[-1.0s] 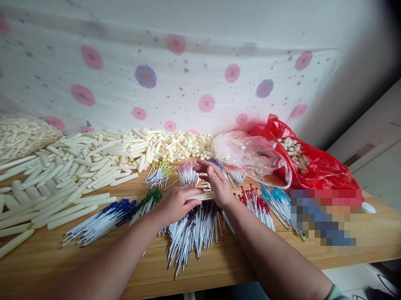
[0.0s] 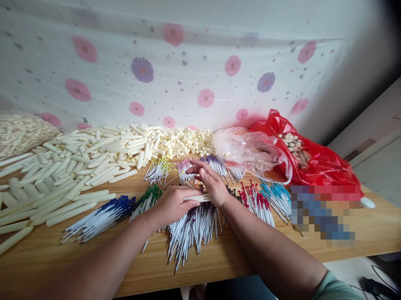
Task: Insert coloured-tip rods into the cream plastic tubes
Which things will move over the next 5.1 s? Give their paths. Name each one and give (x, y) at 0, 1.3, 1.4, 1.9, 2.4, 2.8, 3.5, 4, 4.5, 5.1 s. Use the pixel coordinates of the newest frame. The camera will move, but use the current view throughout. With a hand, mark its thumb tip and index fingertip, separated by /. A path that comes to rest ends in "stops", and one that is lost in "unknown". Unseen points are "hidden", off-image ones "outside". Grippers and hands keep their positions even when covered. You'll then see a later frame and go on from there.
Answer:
cream plastic tube: (197, 198) (188, 178) (187, 180) (187, 181) (193, 190) (172, 167) (152, 162) (161, 168) (177, 171) (187, 188)
yellow-tipped white rod: hidden hidden hidden hidden hidden hidden hidden (185, 184) (198, 178) (208, 187)
left hand: (198, 201)/(202, 198) (186, 182)/(186, 187) (186, 183)/(183, 187) (185, 183)/(181, 186) (198, 194)/(196, 201) (171, 170)/(169, 174) (166, 166)/(163, 168) (180, 173)/(169, 174) (186, 177)/(181, 180) (189, 191)/(189, 188)
right hand: (200, 169)/(191, 162) (194, 177)/(195, 176) (193, 174)/(199, 181) (193, 174)/(195, 178) (199, 174)/(205, 188) (178, 154)/(179, 163) (185, 173)/(184, 175) (190, 191)/(189, 183) (201, 179)/(200, 180) (216, 193)/(213, 192)

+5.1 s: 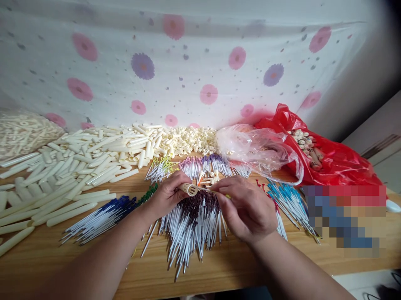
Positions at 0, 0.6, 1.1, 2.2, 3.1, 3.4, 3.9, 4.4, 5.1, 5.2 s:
cream plastic tube: (189, 189) (191, 183) (189, 182) (189, 177) (173, 165) (171, 163) (176, 162) (173, 171) (177, 183) (178, 184)
blue-grey tweezers: (308, 226) (308, 226) (308, 226) (308, 226) (308, 226) (308, 226) (315, 205) (297, 168) (218, 184) (219, 186)
left hand: (190, 193)/(191, 190) (186, 187)/(195, 179) (187, 185)/(189, 178) (186, 180)/(185, 174) (172, 167)/(175, 168) (171, 166)/(172, 166) (174, 168)/(175, 167) (173, 178)/(178, 175) (179, 188)/(187, 183) (180, 189)/(187, 182)
right hand: (219, 197)/(216, 196) (208, 186)/(207, 186) (204, 185)/(200, 185) (199, 180)/(200, 180) (216, 165)/(212, 164) (256, 176)/(250, 178) (317, 214)/(311, 209) (278, 171)/(279, 158) (206, 193)/(197, 184) (204, 193)/(196, 185)

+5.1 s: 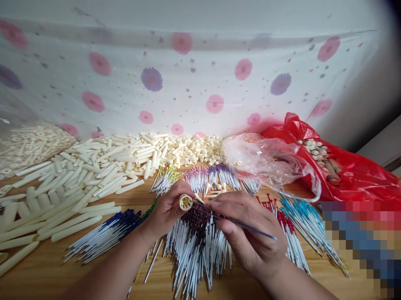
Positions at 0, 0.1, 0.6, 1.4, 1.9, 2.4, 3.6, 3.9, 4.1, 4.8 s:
cream plastic tube: (185, 202) (187, 202) (190, 208) (191, 208) (167, 189) (167, 190) (173, 184) (173, 187) (172, 189) (181, 205)
blue-grey tweezers: (240, 223) (242, 226) (237, 228) (240, 229) (223, 176) hidden (198, 166) (196, 186) (207, 188) hidden
pink-tipped white rod: hidden hidden hidden hidden hidden hidden (182, 209) (187, 213) (189, 206) (225, 209)
left hand: (188, 208)/(196, 200) (189, 209)/(197, 201) (192, 216)/(201, 211) (193, 218)/(203, 213) (185, 188)/(182, 194) (182, 187)/(179, 195) (190, 190)/(189, 197) (194, 197)/(191, 205) (195, 199)/(193, 207) (199, 201)/(198, 202)
right hand: (222, 224)/(211, 212) (219, 224)/(210, 213) (214, 224)/(206, 214) (217, 224)/(209, 219) (220, 177)/(221, 180) (202, 175)/(205, 173) (196, 170)/(196, 173) (194, 191)/(191, 192) (199, 192)/(196, 189) (247, 213)/(248, 217)

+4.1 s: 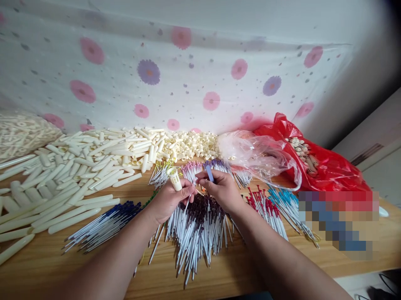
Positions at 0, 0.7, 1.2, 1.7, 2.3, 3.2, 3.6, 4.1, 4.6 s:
cream plastic tube: (175, 179) (183, 194) (188, 197) (192, 190) (194, 183) (185, 173) (186, 174) (187, 173) (167, 176)
blue-grey tweezers: (210, 175) (280, 211) (236, 232) (216, 204) (220, 190) (223, 171) (223, 171) (225, 167) (200, 185)
pink-tipped white rod: (190, 194) (227, 190) (207, 199) (200, 190) hidden hidden hidden hidden hidden
left hand: (196, 187)/(194, 195) (200, 190)/(198, 191) (200, 192)/(200, 196) (195, 194)/(201, 182) (193, 188)/(190, 179) (183, 174)/(183, 176) (185, 175)/(184, 177) (185, 174)/(184, 177) (192, 180)/(190, 182)
right hand: (200, 182)/(196, 179) (246, 192)/(247, 194) (217, 209)/(215, 207) (206, 195)/(205, 196) (209, 185)/(206, 189) (223, 175)/(225, 174) (224, 175)/(227, 175) (227, 173)/(227, 172) (193, 196)/(199, 200)

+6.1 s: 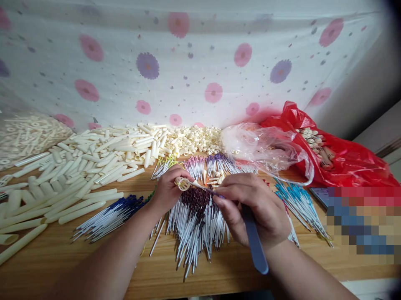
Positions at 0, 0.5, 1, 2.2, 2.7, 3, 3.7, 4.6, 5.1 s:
cream plastic tube: (182, 183) (187, 182) (188, 178) (181, 165) (183, 167) (182, 168) (174, 173) (175, 180) (185, 185)
blue-grey tweezers: (252, 233) (212, 205) (214, 192) (239, 164) (240, 164) (243, 164) (215, 172) (219, 180) (260, 251)
purple-tipped white rod: (201, 187) (192, 182) hidden hidden hidden hidden hidden hidden hidden
orange-tipped white rod: hidden hidden hidden hidden hidden hidden (197, 191) (202, 183) (210, 194)
left hand: (193, 178)/(191, 185) (196, 184)/(194, 174) (187, 185)/(190, 173) (179, 169)/(180, 169) (182, 170)/(183, 169) (182, 170)/(183, 170) (198, 182)/(198, 182) (197, 182)/(196, 185) (194, 180)/(194, 185)
right hand: (218, 197)/(215, 197) (201, 189)/(194, 186) (203, 181)/(201, 188) (242, 173)/(244, 170) (246, 171)/(246, 169) (245, 172)/(247, 171) (196, 178)/(200, 180) (206, 176)/(206, 179) (227, 206)/(222, 206)

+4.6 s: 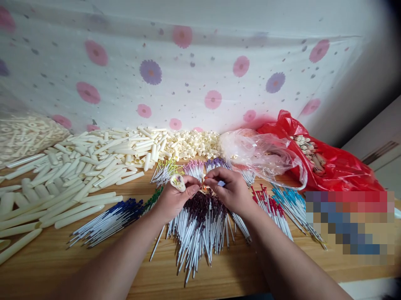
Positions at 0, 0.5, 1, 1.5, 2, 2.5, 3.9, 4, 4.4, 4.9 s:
cream plastic tube: (178, 183) (187, 188) (189, 186) (192, 185) (192, 182) (164, 166) (138, 161) (159, 170) (162, 167) (168, 173)
blue-grey tweezers: (221, 183) (264, 247) (241, 224) (224, 204) (222, 193) (229, 178) (210, 177) (213, 180) (217, 185) (227, 193)
orange-tipped white rod: (204, 187) (217, 196) (208, 189) (201, 189) hidden hidden hidden hidden hidden hidden
blue-tipped white rod: hidden hidden hidden hidden hidden hidden hidden (180, 167) (192, 180) (202, 187)
left hand: (199, 186)/(198, 188) (196, 183)/(196, 189) (198, 185)/(197, 184) (189, 190)/(196, 171) (190, 188)/(189, 175) (168, 169)/(171, 169) (162, 160)/(161, 164) (184, 173)/(182, 172) (189, 173)/(183, 174) (193, 178)/(192, 179)
right hand: (208, 180)/(209, 182) (232, 208)/(228, 207) (218, 197)/(214, 196) (208, 188)/(205, 192) (205, 184)/(204, 192) (208, 176)/(202, 174) (194, 186)/(198, 187) (195, 188)/(199, 190) (197, 191)/(196, 186) (212, 181)/(208, 180)

